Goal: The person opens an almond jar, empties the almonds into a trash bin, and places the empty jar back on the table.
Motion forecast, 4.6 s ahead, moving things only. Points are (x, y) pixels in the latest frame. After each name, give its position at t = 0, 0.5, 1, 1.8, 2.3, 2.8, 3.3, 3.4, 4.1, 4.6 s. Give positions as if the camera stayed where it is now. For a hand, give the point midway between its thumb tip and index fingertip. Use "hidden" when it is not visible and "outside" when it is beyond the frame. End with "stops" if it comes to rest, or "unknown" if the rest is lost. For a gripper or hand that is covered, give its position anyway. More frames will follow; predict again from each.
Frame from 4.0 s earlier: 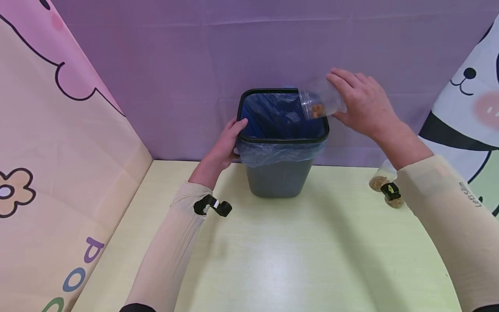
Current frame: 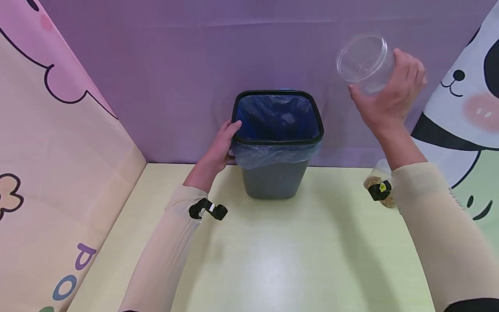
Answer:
wide clear plastic jar: (366, 65) (374, 96) (362, 123) (346, 151) (340, 160) (333, 168) (330, 173) (330, 174) (329, 178) (329, 178)
right hand: (362, 69) (364, 100) (350, 128) (334, 155) (329, 165) (325, 172) (322, 178) (321, 179) (321, 183) (321, 186)

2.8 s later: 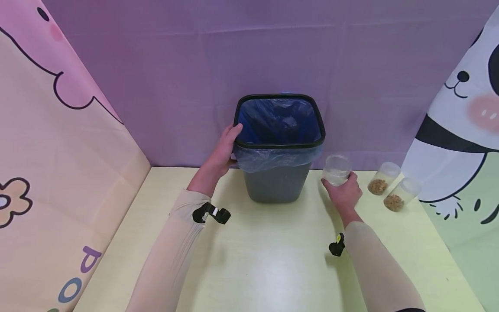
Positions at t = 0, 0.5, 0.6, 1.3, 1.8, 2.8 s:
wide clear plastic jar: (336, 171) (333, 176) (333, 177) (332, 180) stops
right hand: (327, 175) (324, 181) (324, 181) (324, 185) (324, 189) (362, 212)

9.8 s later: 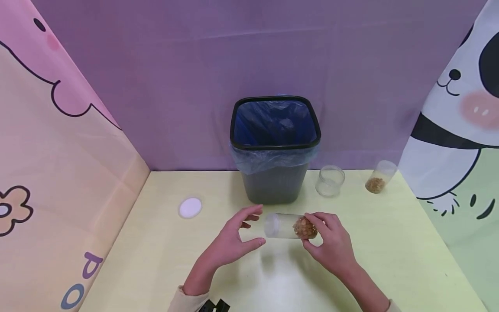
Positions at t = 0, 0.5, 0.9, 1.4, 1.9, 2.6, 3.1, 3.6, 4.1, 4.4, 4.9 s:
tall narrow clear jar of nuts: (292, 226) (287, 234) (284, 232) (282, 232) (280, 235) (281, 238) (280, 234) (281, 237) (280, 240) stops
small translucent screw lid: (271, 225) (266, 233) (262, 232) (261, 233) (258, 236) (260, 240) (257, 234) (258, 238) stops
left hand: (256, 222) (261, 231) (257, 231) (256, 233) (254, 237) (258, 241) (256, 235) (250, 238) (251, 237) (250, 239) (247, 238)
right hand: (298, 225) (294, 231) (291, 230) (288, 228) (285, 230) (286, 233) (287, 230) (287, 234) stops

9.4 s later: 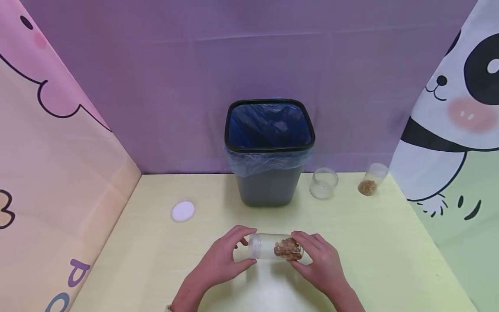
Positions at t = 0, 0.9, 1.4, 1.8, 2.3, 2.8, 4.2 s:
tall narrow clear jar of nuts: (277, 247) (281, 248) (282, 249) (284, 250) (286, 250) (287, 250) (296, 241)
small translucent screw lid: (254, 246) (243, 247) (240, 247) (230, 245) (208, 243) (188, 243) (171, 231)
left hand: (249, 242) (242, 244) (239, 244) (227, 242) (206, 240) (187, 238) (169, 227)
right hand: (283, 244) (285, 246) (289, 248) (290, 248) (291, 249) (292, 250) (301, 242)

